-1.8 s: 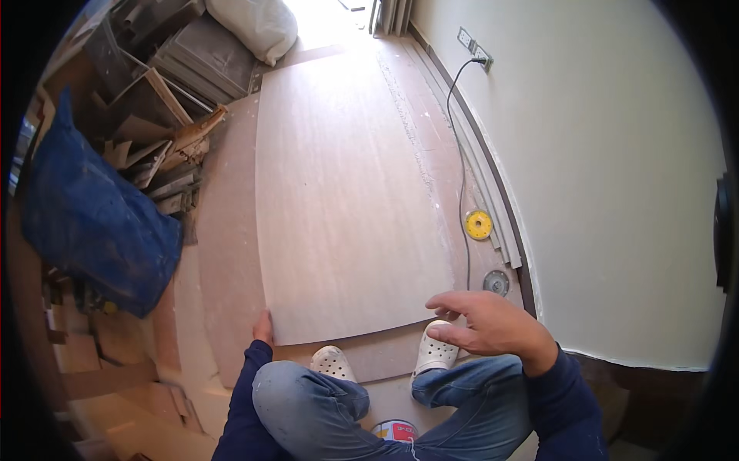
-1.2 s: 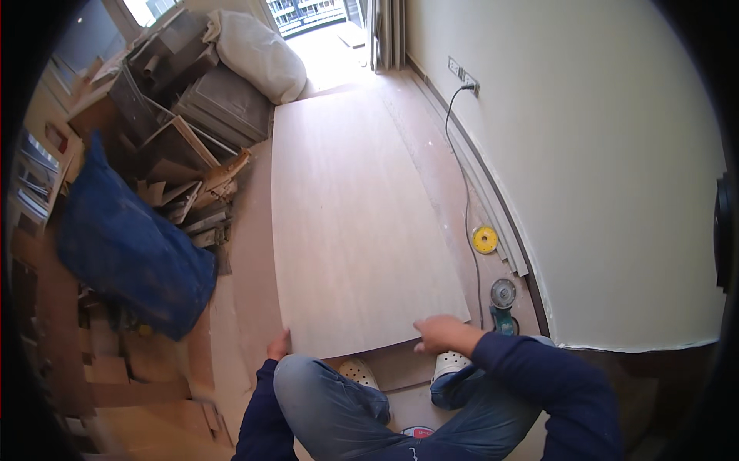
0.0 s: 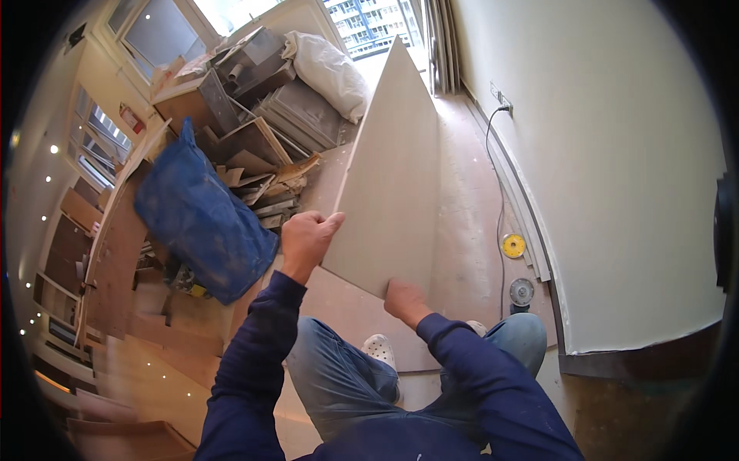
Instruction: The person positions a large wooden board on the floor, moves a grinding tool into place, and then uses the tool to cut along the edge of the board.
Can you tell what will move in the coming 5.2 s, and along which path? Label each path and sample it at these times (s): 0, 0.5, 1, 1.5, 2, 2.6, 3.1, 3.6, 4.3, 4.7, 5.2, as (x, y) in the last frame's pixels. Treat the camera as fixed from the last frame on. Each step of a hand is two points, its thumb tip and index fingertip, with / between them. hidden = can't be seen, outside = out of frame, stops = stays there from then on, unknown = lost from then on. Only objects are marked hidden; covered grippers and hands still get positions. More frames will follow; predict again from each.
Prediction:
large pale wood-grain board: (390, 179) (412, 200) (413, 186) (405, 183) (399, 179) (406, 173) (404, 170) (405, 173) (407, 174) (414, 171) (419, 172)
left hand: (340, 214)/(323, 230) (403, 210)/(387, 227) (420, 214)/(404, 232) (403, 213)/(389, 231) (389, 212)/(376, 230) (390, 211)/(378, 207) (391, 194)/(383, 161) (344, 236)/(339, 228) (347, 266)/(345, 265) (349, 265)/(347, 264) (352, 263)/(347, 262)
right hand: (394, 295)/(393, 292) (438, 266)/(445, 266) (437, 260)/(446, 253) (427, 271)/(436, 263) (411, 274)/(421, 264) (380, 300)/(409, 294) (387, 291)/(402, 289) (384, 293)/(400, 291) (390, 293)/(406, 291) (401, 293)/(418, 292) (406, 291)/(424, 291)

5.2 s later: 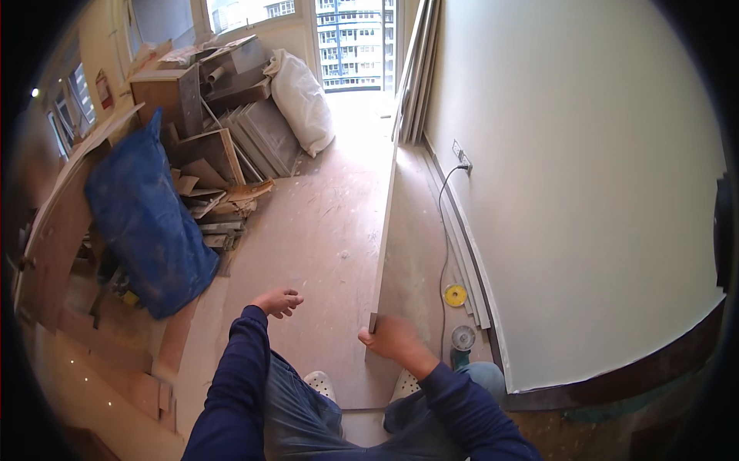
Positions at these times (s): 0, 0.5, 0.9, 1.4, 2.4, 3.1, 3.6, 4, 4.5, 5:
large pale wood-grain board: (386, 219) (386, 224) (385, 225) (381, 224) (379, 229) stops
left hand: (303, 299)/(296, 297) (294, 305)/(298, 305) (292, 303)/(296, 305) (295, 305)/(296, 305) (298, 303)/(294, 302) (298, 303)/(294, 301) (299, 302)/(295, 300) (299, 301)/(295, 300) (298, 300)/(295, 299) (296, 274)/(293, 275)

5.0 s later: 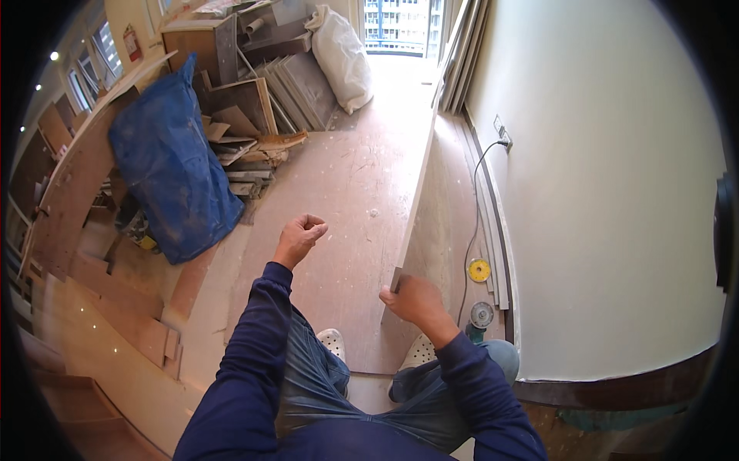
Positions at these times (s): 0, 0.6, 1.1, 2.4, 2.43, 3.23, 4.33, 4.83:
left hand: (325, 225)/(322, 226) (394, 364)/(407, 353) outside outside outside outside (377, 293)/(378, 274) (366, 280)/(364, 279)
right hand: (385, 291)/(400, 293) (381, 290)/(397, 291) (382, 292)/(398, 291) (382, 289)/(398, 290) (382, 289)/(397, 290) (383, 288)/(397, 288) (375, 291)/(390, 292) (368, 289)/(380, 293)

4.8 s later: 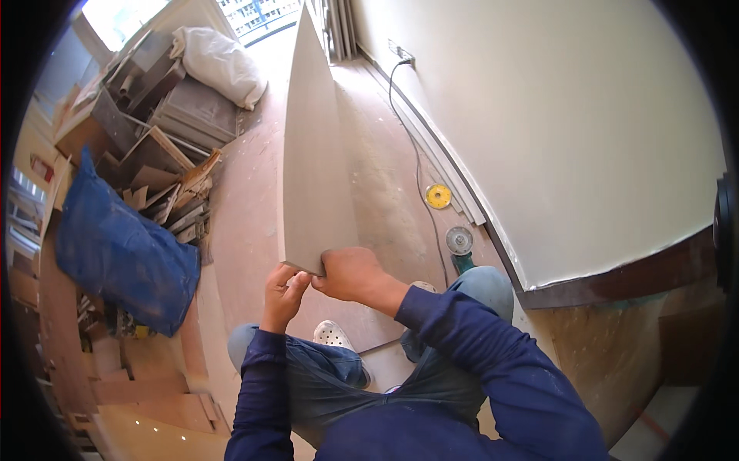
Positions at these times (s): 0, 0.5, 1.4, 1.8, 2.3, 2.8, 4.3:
large pale wood-grain board: (314, 167) (323, 162) (318, 163) (319, 162) (321, 160) (313, 155) (322, 133)
left hand: (308, 272)/(309, 269) (306, 272)/(310, 270) (306, 272)/(310, 269) (305, 271)/(310, 269) (303, 271)/(310, 269) (317, 270)/(318, 264) (349, 285)/(322, 246)
right hand: (316, 278)/(333, 275) (318, 279)/(334, 274) (317, 280)/(333, 274) (316, 280)/(333, 275) (316, 280)/(331, 275) (323, 275)/(338, 268) (440, 222)/(441, 230)

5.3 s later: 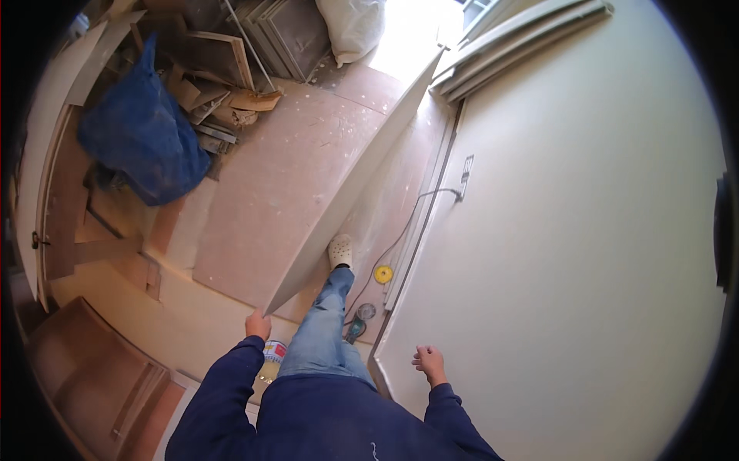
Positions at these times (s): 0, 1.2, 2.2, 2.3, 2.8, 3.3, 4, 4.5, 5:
large pale wood-grain board: (352, 196) (390, 193) (374, 183) (369, 182) (264, 202) (184, 216) (189, 229) (213, 236) (255, 242)
left hand: (268, 315)/(264, 308) (288, 345)/(283, 340) (284, 335)/(285, 352) (257, 337)/(256, 358) (145, 262)/(141, 275) (101, 213)/(94, 224) (102, 207)/(94, 214) (97, 206)/(92, 207) (230, 248)/(227, 231)
right hand: (418, 347)/(417, 351) (457, 61)/(462, 60) (470, 72)/(482, 71) (476, 78)/(488, 79) (494, 139)/(509, 148) (405, 227)/(425, 241) (381, 276)/(396, 294) (371, 268)/(386, 283) (357, 254)/(368, 268)

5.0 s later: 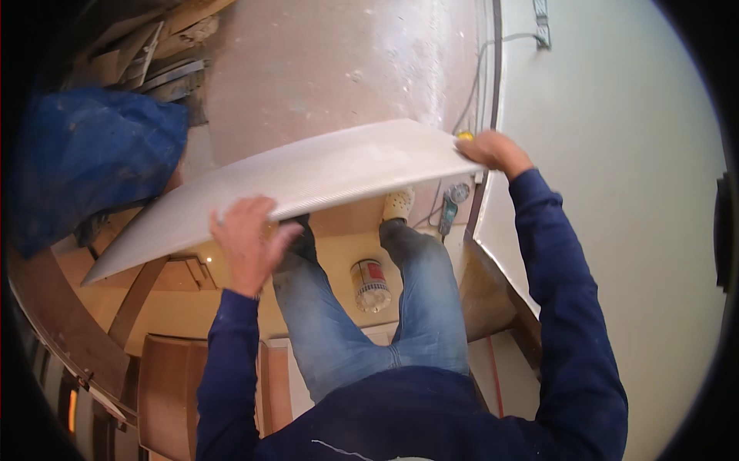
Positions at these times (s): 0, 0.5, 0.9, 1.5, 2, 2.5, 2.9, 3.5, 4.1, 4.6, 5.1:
large pale wood-grain board: (306, 179) (348, 186) (344, 196) (343, 181) (276, 193) (226, 182) (284, 197) (309, 212) (289, 222) (300, 238) (293, 223)
left hand: (283, 223)/(263, 200) (277, 218)/(265, 208) (279, 216)/(267, 207) (283, 212)/(262, 209) (308, 225)/(278, 227) (320, 214)/(287, 206) (307, 220)/(274, 216) (303, 224)/(271, 215) (307, 226)/(271, 208) (309, 238)/(272, 225) (320, 240)/(280, 225)
right hand: (466, 143)/(481, 157) (460, 162)/(466, 142) (472, 150)/(471, 135) (476, 151)/(476, 140) (475, 140)/(479, 119) (485, 129)/(485, 110) (471, 143)/(477, 118) (493, 184)/(492, 156) (495, 205)/(489, 180) (504, 199)/(494, 187) (518, 179)/(516, 161)

